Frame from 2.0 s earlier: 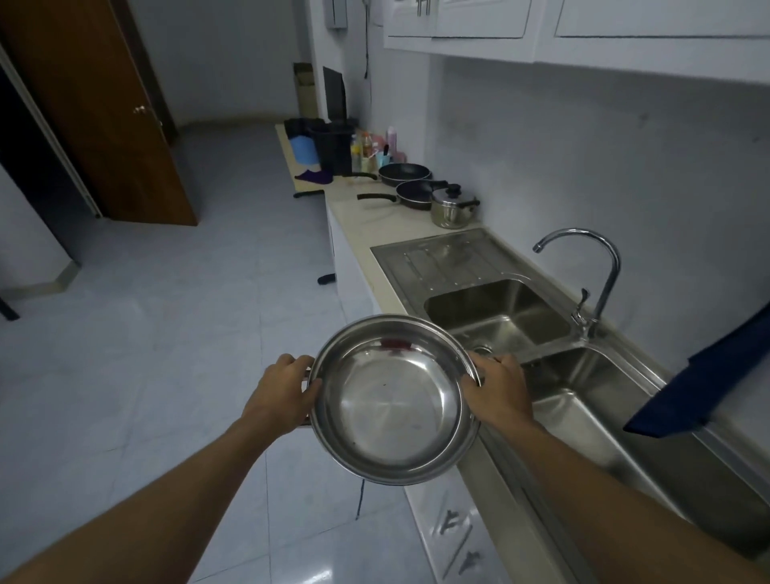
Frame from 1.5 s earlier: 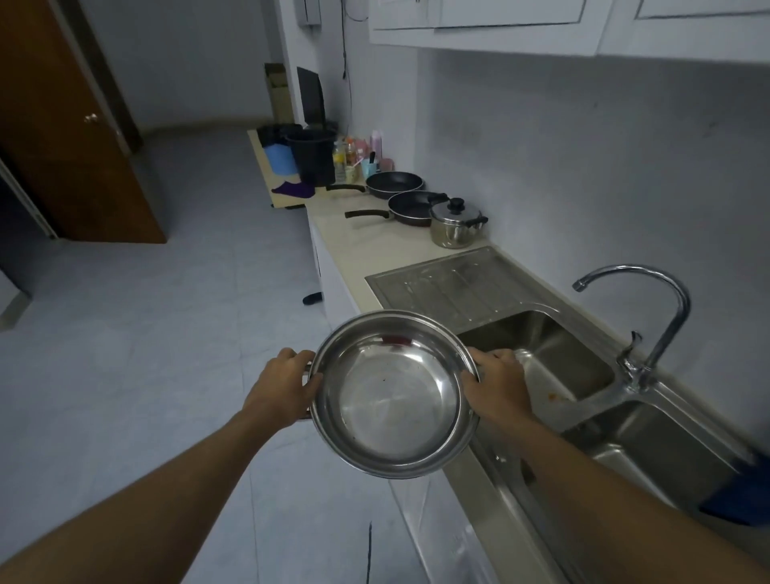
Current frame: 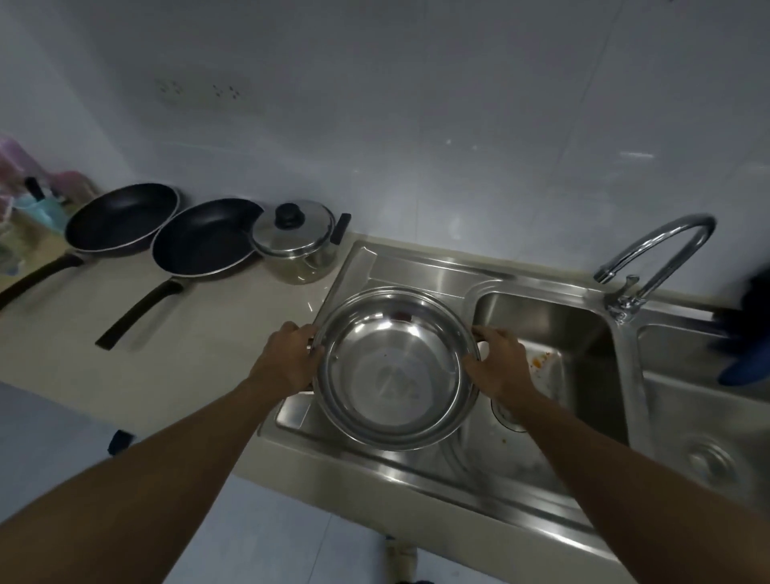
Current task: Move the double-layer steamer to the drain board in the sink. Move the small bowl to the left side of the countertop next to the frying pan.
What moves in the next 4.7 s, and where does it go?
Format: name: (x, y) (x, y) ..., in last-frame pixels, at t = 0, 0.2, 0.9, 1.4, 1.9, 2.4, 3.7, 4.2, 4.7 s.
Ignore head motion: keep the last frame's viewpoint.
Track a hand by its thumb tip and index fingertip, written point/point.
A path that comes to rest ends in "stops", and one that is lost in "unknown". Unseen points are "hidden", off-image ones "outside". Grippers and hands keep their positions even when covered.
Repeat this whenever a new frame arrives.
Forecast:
stainless steel double-layer steamer: (393, 368) (394, 349) (412, 293) (414, 286) stops
left hand: (319, 348)/(318, 337) (326, 325)/(325, 319) (359, 269)/(356, 267) (363, 268)/(362, 248) (389, 268)/(397, 256) (536, 388)/(539, 361) unknown
right hand: (460, 358)/(469, 333) (460, 341)/(465, 324) (469, 284)/(473, 276) (467, 278)/(478, 268) (482, 282)/(515, 274) (658, 456)/(693, 449) unknown

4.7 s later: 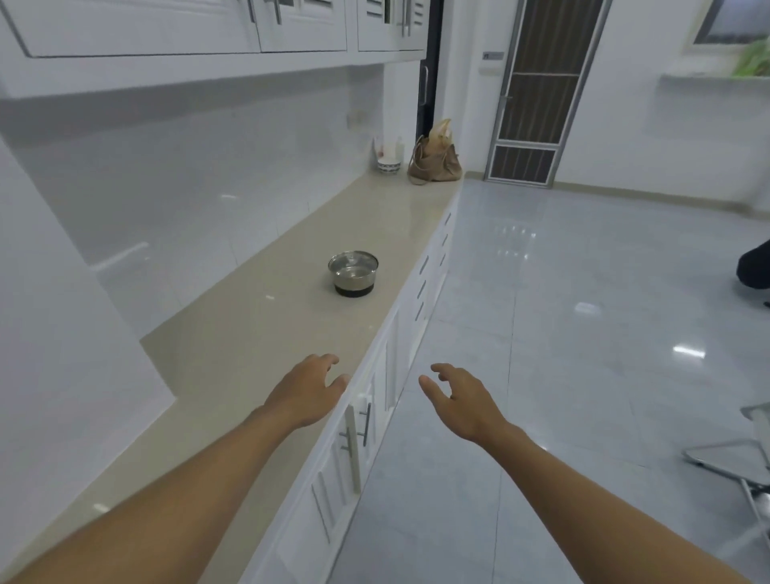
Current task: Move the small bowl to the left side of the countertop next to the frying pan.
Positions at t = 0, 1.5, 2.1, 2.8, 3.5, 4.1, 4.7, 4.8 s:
small steel bowl: (354, 272) (354, 269) (348, 273) (260, 292) outside hidden hidden hidden
left hand: (345, 374)/(336, 358) (342, 260)/(336, 257) (336, 261)/(328, 257) (244, 280)/(226, 274) outside unknown
right hand: (424, 379)/(433, 367) (363, 253)/(362, 248) (354, 255)/(352, 248) (265, 269)/(250, 261) outside unknown

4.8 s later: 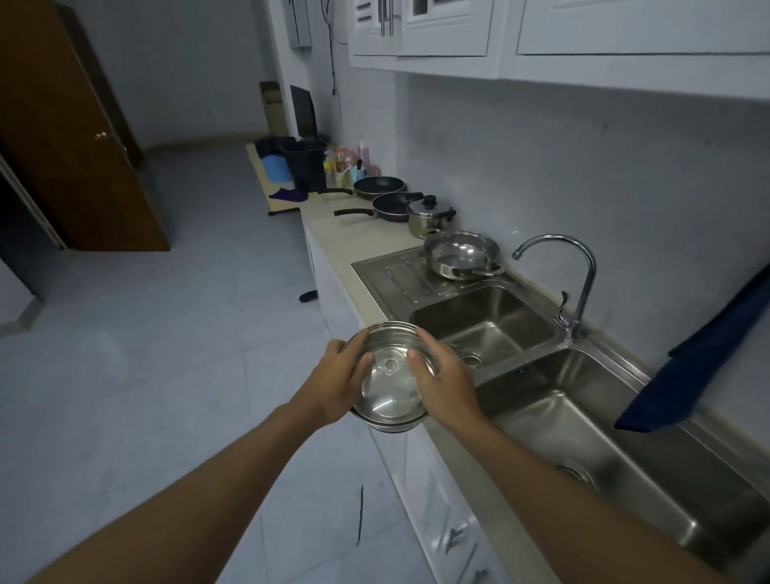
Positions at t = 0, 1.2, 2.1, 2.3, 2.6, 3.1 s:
small steel bowl: (392, 377) (331, 227) (365, 212) (369, 215) (372, 218) (376, 221)
left hand: (371, 350)/(376, 326) (323, 212)/(331, 207) (363, 201)/(372, 199) (368, 204)/(376, 204) (373, 209)/(381, 209) (377, 212)/(386, 212)
right hand: (411, 352)/(413, 329) (342, 216)/(349, 210) (375, 204)/(383, 202) (380, 209)/(387, 207) (382, 214)/(390, 213) (385, 218)/(395, 217)

